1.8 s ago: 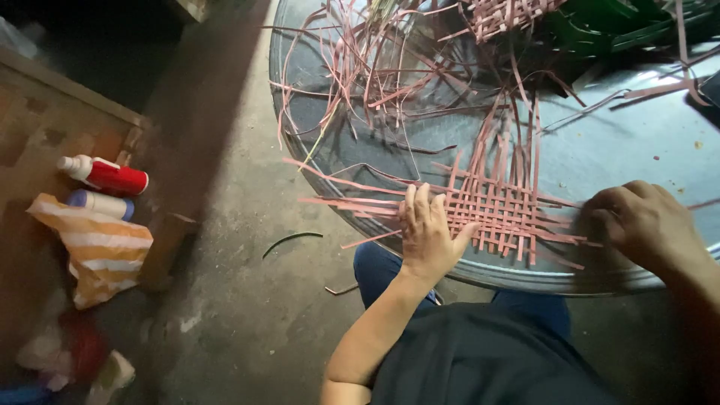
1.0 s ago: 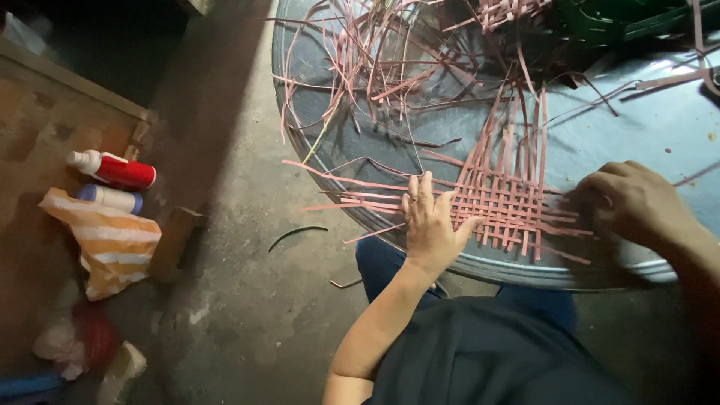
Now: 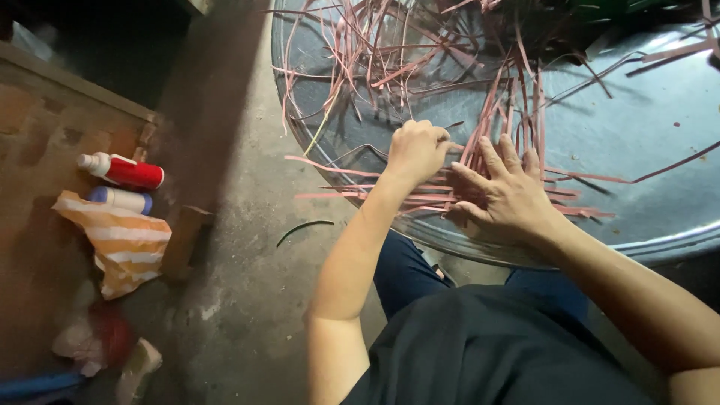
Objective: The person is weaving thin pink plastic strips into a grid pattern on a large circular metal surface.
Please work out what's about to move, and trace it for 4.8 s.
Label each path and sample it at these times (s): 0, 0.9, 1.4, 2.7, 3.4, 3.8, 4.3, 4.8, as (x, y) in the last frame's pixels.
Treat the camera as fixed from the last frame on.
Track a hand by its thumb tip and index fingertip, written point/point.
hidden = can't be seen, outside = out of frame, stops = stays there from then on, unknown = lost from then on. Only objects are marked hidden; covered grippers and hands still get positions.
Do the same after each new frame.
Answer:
pink plastic strip: (602, 178) (551, 162) (495, 161) (451, 160) (452, 153) stops
left hand: (448, 145)/(445, 141) (383, 153)/(385, 156) (354, 155)/(358, 156) (317, 152)/(318, 150) (451, 233)/(433, 223) (458, 231)/(444, 221) (454, 227)/(450, 225) (469, 228)/(457, 229)
right hand: (455, 208)/(453, 165) (455, 212)/(455, 166) (457, 212)/(455, 165) (455, 214)/(459, 170) (464, 222)/(460, 167) (467, 191)/(463, 167) (454, 194)/(461, 172) (457, 196)/(463, 174)

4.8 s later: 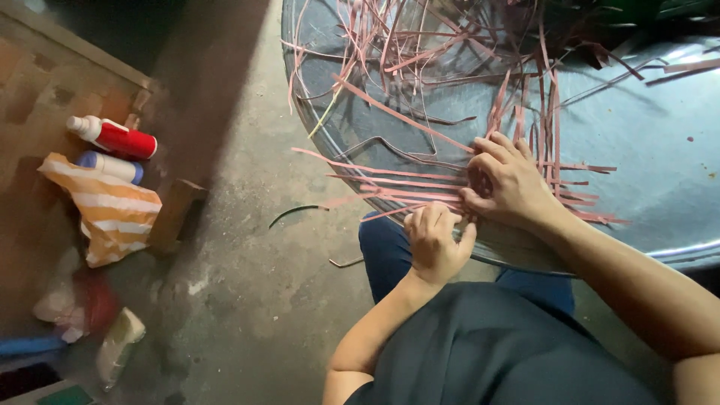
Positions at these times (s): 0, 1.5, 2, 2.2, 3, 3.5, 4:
pink plastic strip: (464, 149) (464, 149) (434, 141) (434, 142) (446, 146) (449, 144) (442, 149)
left hand: (471, 225)/(459, 225) (471, 170)/(482, 151) (464, 170)/(474, 145) (460, 169)/(477, 145) (490, 190)/(481, 149) (496, 188)/(496, 151) (500, 178)/(500, 145)
right hand: (462, 192)/(471, 169) (502, 164)/(491, 147) (498, 162)/(489, 144) (507, 154)/(499, 139) (507, 224)/(531, 177) (507, 199)/(517, 157) (508, 184)/(510, 155)

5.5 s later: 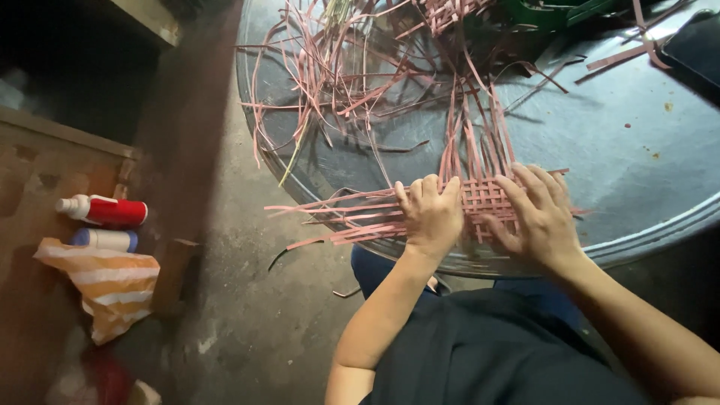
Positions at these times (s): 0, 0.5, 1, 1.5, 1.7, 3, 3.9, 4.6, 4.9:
pink plastic strip: hidden hidden hidden hidden (384, 108) hidden (521, 188) (469, 145) (495, 189)
left hand: (456, 193)/(455, 186) (487, 203)/(486, 181) (501, 220)/(504, 183) (506, 221)/(492, 210) (501, 227)/(499, 199) (503, 222)/(507, 184) (455, 209)/(455, 207) (359, 191)/(370, 188) (443, 178)/(460, 180)
right hand: (484, 216)/(496, 178) (489, 235)/(508, 181) (511, 216)/(510, 177) (401, 122)/(408, 126) (401, 120)/(403, 119) outside/(572, 24) (542, 183)/(550, 160) (667, 161)/(692, 132) (516, 192)/(515, 192)

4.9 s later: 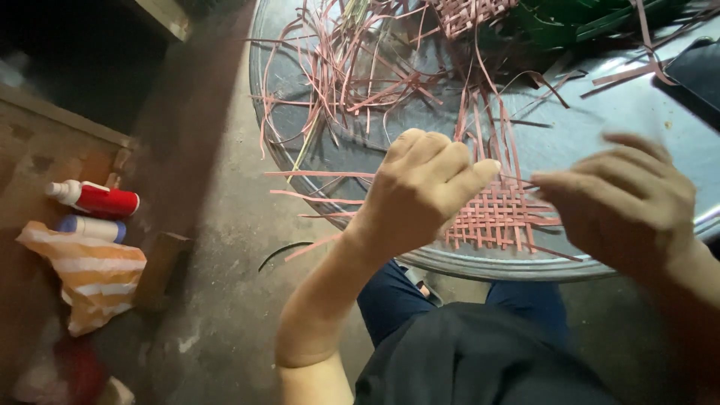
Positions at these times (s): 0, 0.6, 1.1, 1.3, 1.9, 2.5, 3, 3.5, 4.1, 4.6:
pink plastic strip: (518, 178) (592, 144) (612, 171) (606, 169) (614, 165) (665, 196) (668, 197) (675, 191) (667, 185) (661, 190)
left hand: (468, 163)/(484, 166) (488, 154)/(485, 142) (498, 174)/(500, 178) (497, 178)/(500, 175) (493, 176)/(496, 169) (495, 176)/(503, 164) (496, 176)/(502, 161) (493, 174)/(499, 161) (482, 168)/(483, 159) (480, 169)/(481, 164)
right hand: (536, 184)/(535, 184) (622, 157)/(598, 135) (584, 178)/(568, 169) (571, 172)/(575, 181) (570, 167)/(577, 186) (534, 179)/(531, 180) (535, 176)/(526, 177) (526, 175)/(520, 178) (519, 177)/(518, 169) (518, 179)/(522, 175)

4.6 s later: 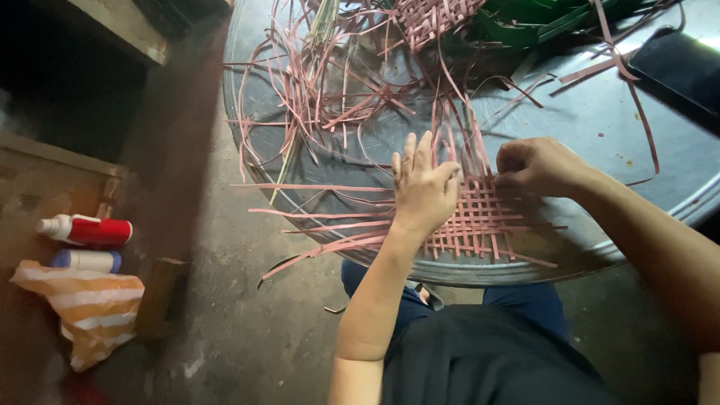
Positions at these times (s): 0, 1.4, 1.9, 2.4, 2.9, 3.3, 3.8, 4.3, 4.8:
pink plastic strip: (632, 183) (523, 174) (591, 194) (506, 179) (519, 178) (520, 178) (508, 174) (568, 189) (567, 190)
left hand: (456, 176)/(457, 171) (455, 176)/(453, 182) (455, 175)/(452, 175) (447, 176)/(453, 166) (444, 175)/(451, 167) (443, 175)/(454, 165) (455, 177)/(449, 186) (451, 180)/(445, 182) (448, 169)/(447, 166)
right hand: (494, 183)/(499, 178) (506, 166)/(504, 153) (476, 181)/(464, 172) (491, 186)/(498, 178) (519, 191)/(514, 181) (525, 186)/(512, 183) (509, 168)/(510, 159) (469, 187)/(452, 175) (477, 189)/(462, 180)

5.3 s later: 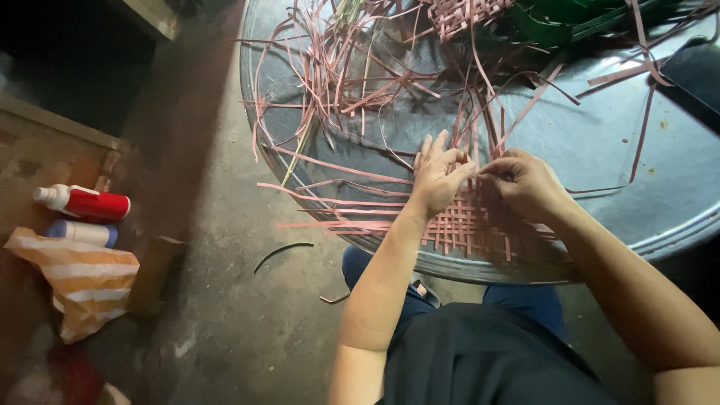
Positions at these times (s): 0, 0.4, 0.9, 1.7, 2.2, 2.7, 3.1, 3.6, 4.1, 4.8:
left hand: (473, 165)/(469, 164) (468, 164)/(461, 173) (469, 169)/(465, 170) (454, 175)/(459, 166) (449, 161)/(449, 155) (462, 152)/(457, 150) (459, 148)/(455, 151) (466, 149)/(458, 145) (460, 146)/(460, 145) (467, 161)/(457, 164)

